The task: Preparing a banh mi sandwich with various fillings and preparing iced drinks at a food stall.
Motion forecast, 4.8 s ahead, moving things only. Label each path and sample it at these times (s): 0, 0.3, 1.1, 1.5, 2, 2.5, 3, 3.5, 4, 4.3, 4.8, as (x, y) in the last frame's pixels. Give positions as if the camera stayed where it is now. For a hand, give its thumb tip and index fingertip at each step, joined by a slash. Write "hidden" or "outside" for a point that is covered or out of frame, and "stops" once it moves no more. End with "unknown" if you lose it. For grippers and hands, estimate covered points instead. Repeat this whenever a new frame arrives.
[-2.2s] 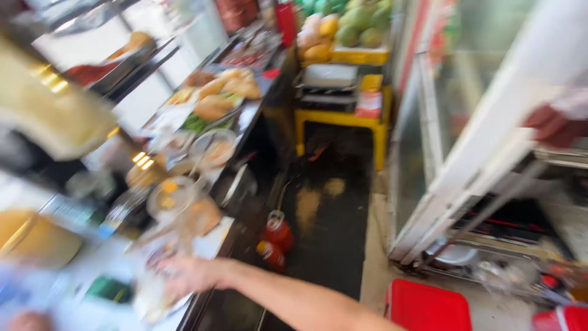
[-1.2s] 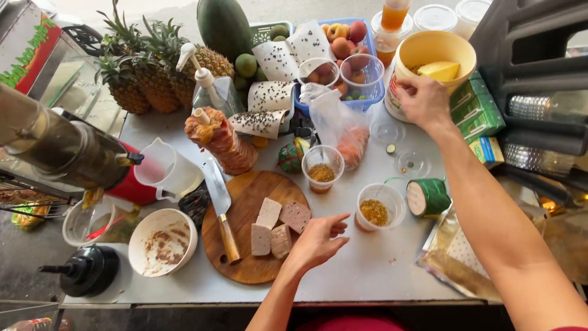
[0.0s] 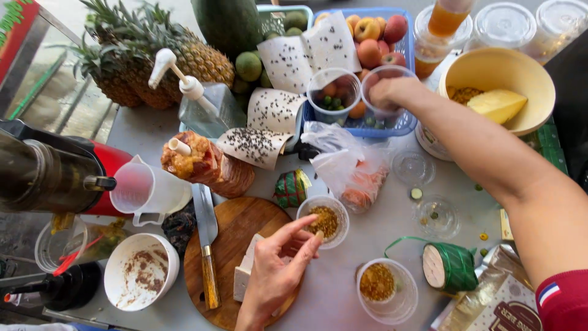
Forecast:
small green lime: hidden hidden (328, 269) outside (194, 320) (286, 310) (296, 322) (263, 322) (191, 303) (174, 311) (174, 311)
small green lime: hidden hidden (317, 273) outside outside outside outside (270, 330) (278, 328) (283, 326) (296, 307)
large knife with wooden handle: (207, 241) (207, 241) (207, 241) (190, 250) (213, 289) outside outside outside outside outside outside
left hand: (316, 242)/(315, 219) (310, 249)/(307, 224) (291, 260)/(322, 247) outside/(201, 321) (191, 327)/(197, 302) (272, 315)/(279, 294) (279, 326)/(285, 302) (250, 327)/(255, 304) (200, 308)/(206, 300) outside/(286, 315) (290, 321)/(297, 295)
right hand: (382, 118)/(383, 110) (389, 125)/(389, 115) (333, 279)/(305, 240) (201, 283)/(201, 242) outside/(241, 302) outside outside outside outside outside outside

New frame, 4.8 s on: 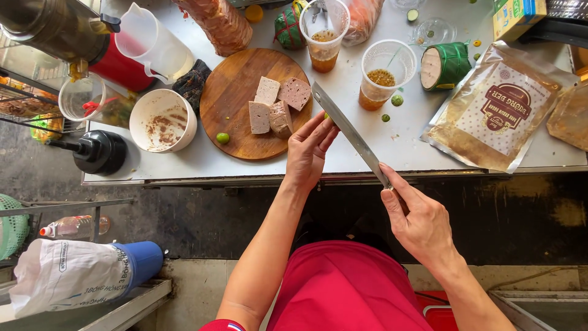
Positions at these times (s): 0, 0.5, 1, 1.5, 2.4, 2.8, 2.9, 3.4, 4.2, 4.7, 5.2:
small green lime: (327, 116) (335, 113) (333, 115) (313, 131) (329, 114) (320, 109) (329, 94) (345, 61) (357, 61) hidden hidden
large knife with wooden handle: (356, 141) (356, 146) (349, 133) (351, 116) (285, 128) stops
small red strainer: (91, 107) (91, 107) (91, 107) (91, 107) (85, 97) outside outside (285, 69) (302, 70) (302, 62) (309, 51)
left hand: (323, 124)/(328, 110) (321, 123)/(323, 108) (323, 126)/(323, 112) (302, 138)/(308, 121) (144, 81)/(120, 75) (7, 100)/(26, 106) (47, 98)/(66, 102) (303, 78)/(313, 85) (330, 76)/(325, 90) (331, 71)/(326, 89) (332, 71)/(335, 92)
right hand: (383, 193)/(384, 165) (383, 195)/(383, 167) (375, 185)/(373, 158) (371, 149)/(375, 126) (324, 127)/(327, 99) (320, 122)/(323, 94) (330, 112)/(333, 83) (343, 74)/(347, 54) (347, 70)/(368, 63) (365, 72)/(386, 77) (396, 32)/(399, 58)

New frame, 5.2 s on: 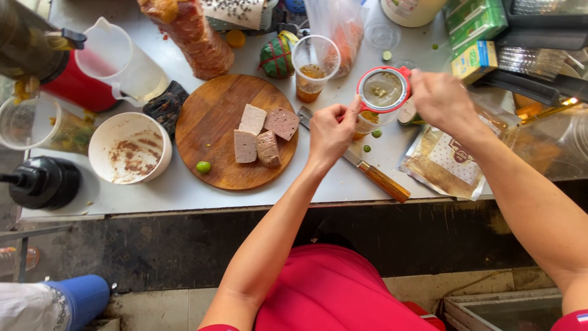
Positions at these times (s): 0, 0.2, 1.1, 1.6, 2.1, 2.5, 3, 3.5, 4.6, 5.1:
clear plastic cup of passion fruit drink: (313, 67) (313, 67) (313, 67) (313, 67) (313, 67) (313, 67) (313, 67) (313, 67) (325, 65) (353, 79)
small green lime: (203, 167) (203, 167) (307, 26) (322, 58) (314, 56) (328, 51) hidden hidden hidden (467, 298)
small red strainer: (382, 89) (386, 90) (402, 95) (315, 65) (309, 61) (314, 60) (318, 63) (295, 58) (291, 80) (17, 160)
left hand: (358, 100)/(355, 119) (382, 117)/(376, 125) (387, 101)/(387, 122) (312, 71)/(312, 89) (310, 69)/(313, 87) (314, 69)/(314, 88) (317, 68)/(318, 87) (287, 71)/(290, 90) (294, 71)/(300, 88) (98, 129)/(119, 125)
right hand: (418, 69)/(414, 90) (343, 77)/(346, 81) (329, 35)/(325, 19) (331, 64)/(332, 51) (326, 57)/(335, 48) (327, 57)/(343, 51) (337, 59)/(357, 67) (332, 38)/(341, 55) (355, 30)/(348, 32) unknown

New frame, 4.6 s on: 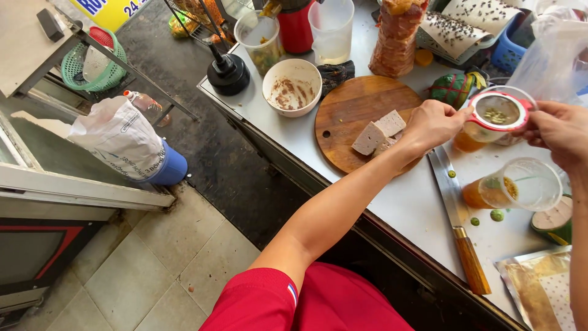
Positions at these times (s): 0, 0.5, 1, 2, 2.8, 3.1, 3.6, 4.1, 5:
clear plastic cup of passion fruit drink: (513, 188) (513, 188) (551, 302) outside outside outside outside outside outside
clear plastic cup of passion fruit drink: (492, 124) (525, 147) (582, 186) outside outside outside stops
small red strainer: (497, 111) (343, 26) hidden hidden hidden hidden hidden hidden hidden
left hand: (472, 109)/(457, 127) (318, 43)/(324, 51) (312, 52)/(306, 32) outside outside outside outside outside outside

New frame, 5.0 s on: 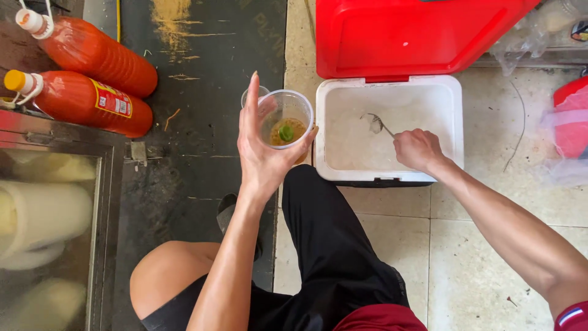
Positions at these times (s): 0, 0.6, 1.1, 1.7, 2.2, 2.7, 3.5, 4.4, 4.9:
clear plastic cup of passion fruit drink: (286, 123) (328, 123) (357, 115) (289, 140) (249, 150) (263, 149) (294, 130) (259, 139) (290, 141)
metal slotted ladle: (375, 123) (357, 117) (369, 95) (349, 130) (333, 140) (325, 132) (357, 114) (316, 141) (327, 102)
left hand: (315, 133)/(253, 75) (340, 141)/(306, 77) (370, 129)/(322, 68) (323, 139)/(252, 90) (298, 146)/(224, 105) (303, 142)/(236, 98) (324, 134)/(261, 91) (299, 139)/(228, 97) (320, 140)/(268, 93)
right hand: (398, 142)/(398, 148) (414, 131)/(408, 131) (424, 150)/(423, 134) (378, 145)/(377, 147) (362, 148)/(362, 151) (380, 136)/(376, 137) (393, 139)/(392, 130) (363, 143)/(361, 146) (409, 134)/(406, 122)

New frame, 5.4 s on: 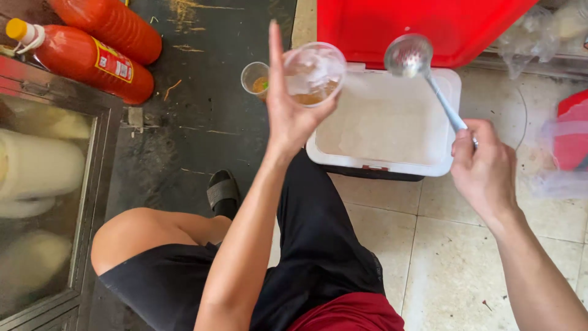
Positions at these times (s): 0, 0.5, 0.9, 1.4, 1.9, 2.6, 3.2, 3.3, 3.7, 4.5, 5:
clear plastic cup of passion fruit drink: (311, 76) (205, 108) (204, 115) (219, 114) stops
clear plastic cup of passion fruit drink: (257, 80) (257, 80) (257, 80) (259, 74) (285, 68) (369, 114) (337, 106) (338, 104) (338, 103) (362, 118) (335, 114)
metal slotted ladle: (409, 57) (398, 124) (379, 146) (361, 153) (352, 129) (376, 105) (391, 138) (387, 147) (362, 149) (376, 101) (388, 147)
left hand: (335, 98)/(267, 36) (233, 115)/(192, 89) (228, 115)/(183, 101) (274, 82)/(242, 58) (306, 75)/(260, 35) (377, 136)/(337, 63) (360, 123)/(296, 58) (361, 124)/(296, 56) (359, 119)/(297, 51) (373, 138)/(339, 69) (357, 130)/(292, 71)
right hand: (457, 135)/(458, 129) (432, 147)/(429, 140) (391, 150)/(387, 153) (372, 153)/(368, 152) (412, 142)/(402, 145) (449, 139)/(444, 141) (422, 154)/(419, 161) (416, 158)/(414, 162) (404, 156)/(399, 156) (459, 149)/(454, 132) (419, 158)/(419, 158)

